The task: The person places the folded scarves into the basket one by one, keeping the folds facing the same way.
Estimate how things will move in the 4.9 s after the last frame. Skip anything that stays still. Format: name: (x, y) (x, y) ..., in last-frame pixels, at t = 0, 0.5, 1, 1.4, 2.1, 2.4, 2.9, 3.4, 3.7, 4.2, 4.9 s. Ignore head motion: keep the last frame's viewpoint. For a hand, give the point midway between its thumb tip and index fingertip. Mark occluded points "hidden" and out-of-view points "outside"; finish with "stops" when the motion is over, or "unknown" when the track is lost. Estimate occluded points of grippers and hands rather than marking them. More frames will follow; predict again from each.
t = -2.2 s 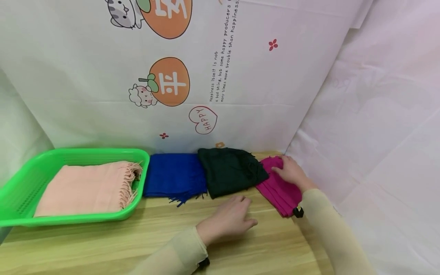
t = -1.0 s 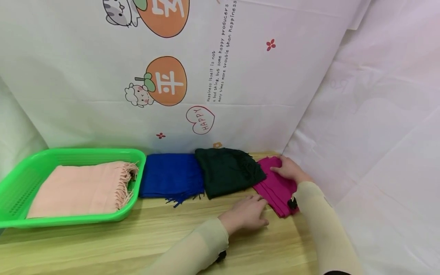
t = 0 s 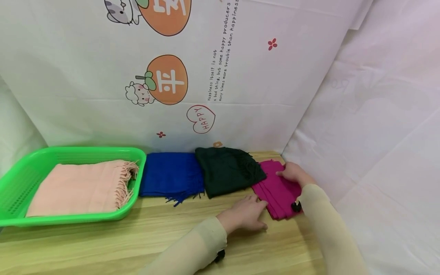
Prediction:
magenta folded scarf: (276, 191) (277, 195) (277, 195) (277, 195) (277, 201) (276, 204) (276, 205) (276, 206) (274, 209) (266, 212) (263, 213)
left hand: (272, 216) (275, 221) (272, 219) (273, 219) (262, 228) (259, 230) (261, 222) (256, 217) (249, 214) (237, 209) (232, 210)
right hand: (285, 171) (285, 180) (282, 168) (274, 168) (279, 177) (280, 180) (276, 177) (276, 179) (276, 182) (275, 187) (275, 191)

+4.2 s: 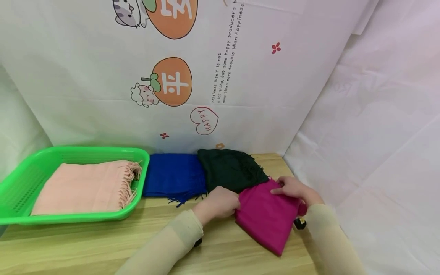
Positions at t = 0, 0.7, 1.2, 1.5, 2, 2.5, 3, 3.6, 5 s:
magenta folded scarf: (269, 213) (265, 214) (264, 215) (265, 216) (263, 216) (262, 216) (257, 218) (256, 218) (249, 219)
left hand: (239, 210) (234, 211) (241, 227) (244, 227) (248, 219) (243, 219) (233, 211) (241, 215) (232, 211)
right hand: (277, 189) (277, 193) (277, 194) (277, 194) (280, 194) (278, 197) (275, 204) (273, 198) (265, 202)

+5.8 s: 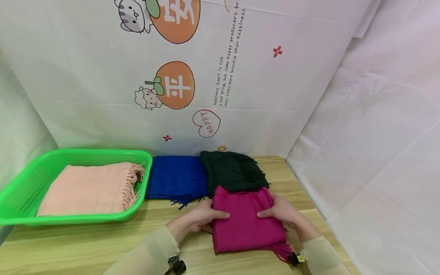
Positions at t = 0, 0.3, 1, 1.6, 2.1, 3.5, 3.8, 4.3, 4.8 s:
magenta folded scarf: (246, 221) (246, 220) (235, 221) (222, 222) (213, 219) (184, 200) (174, 193) (161, 189) (146, 184)
left hand: (230, 211) (228, 210) (217, 209) (205, 207) (197, 204) (166, 182) (157, 176) (145, 171) (130, 164)
right hand: (262, 207) (262, 204) (252, 206) (242, 208) (236, 205) (212, 186) (204, 182) (192, 176) (179, 173)

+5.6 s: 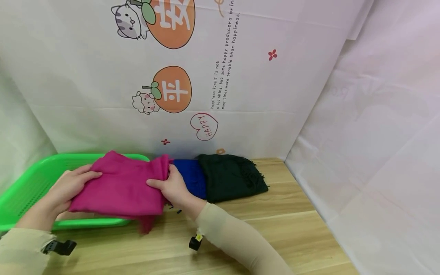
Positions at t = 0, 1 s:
magenta folded scarf: (122, 186) (102, 187)
left hand: (105, 167) (85, 169)
right hand: (157, 174) (138, 176)

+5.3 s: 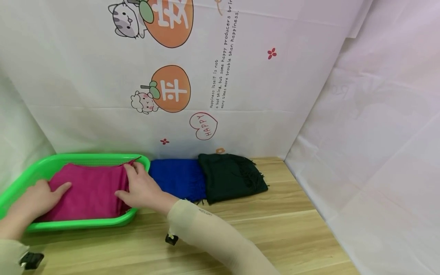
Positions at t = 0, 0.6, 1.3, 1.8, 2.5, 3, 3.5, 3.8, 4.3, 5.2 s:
left hand: (60, 185) (69, 178) (95, 179) (116, 178) (151, 179) (169, 181) (186, 183) (198, 184) (209, 183) (216, 183)
right hand: (124, 177) (133, 180) (153, 184) (173, 183) (197, 178) (214, 176) (230, 171) (239, 169) (253, 168) (258, 171)

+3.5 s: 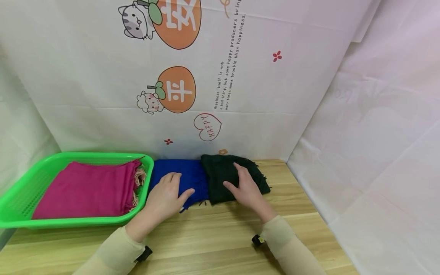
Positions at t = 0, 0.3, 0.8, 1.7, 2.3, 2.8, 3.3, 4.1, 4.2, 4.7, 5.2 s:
dark green folded scarf: (231, 177) (231, 177) (231, 177) (232, 178) (233, 178) (233, 178) (235, 183) (237, 187) stops
left hand: (190, 183) (201, 184) (212, 183) (219, 183) (222, 187) (220, 189) (221, 190) (224, 192) (225, 190) (224, 189) (221, 184)
right hand: (233, 172) (242, 170) (255, 169) (260, 172) (261, 175) (261, 179) (264, 188) (257, 180) (256, 181) stops

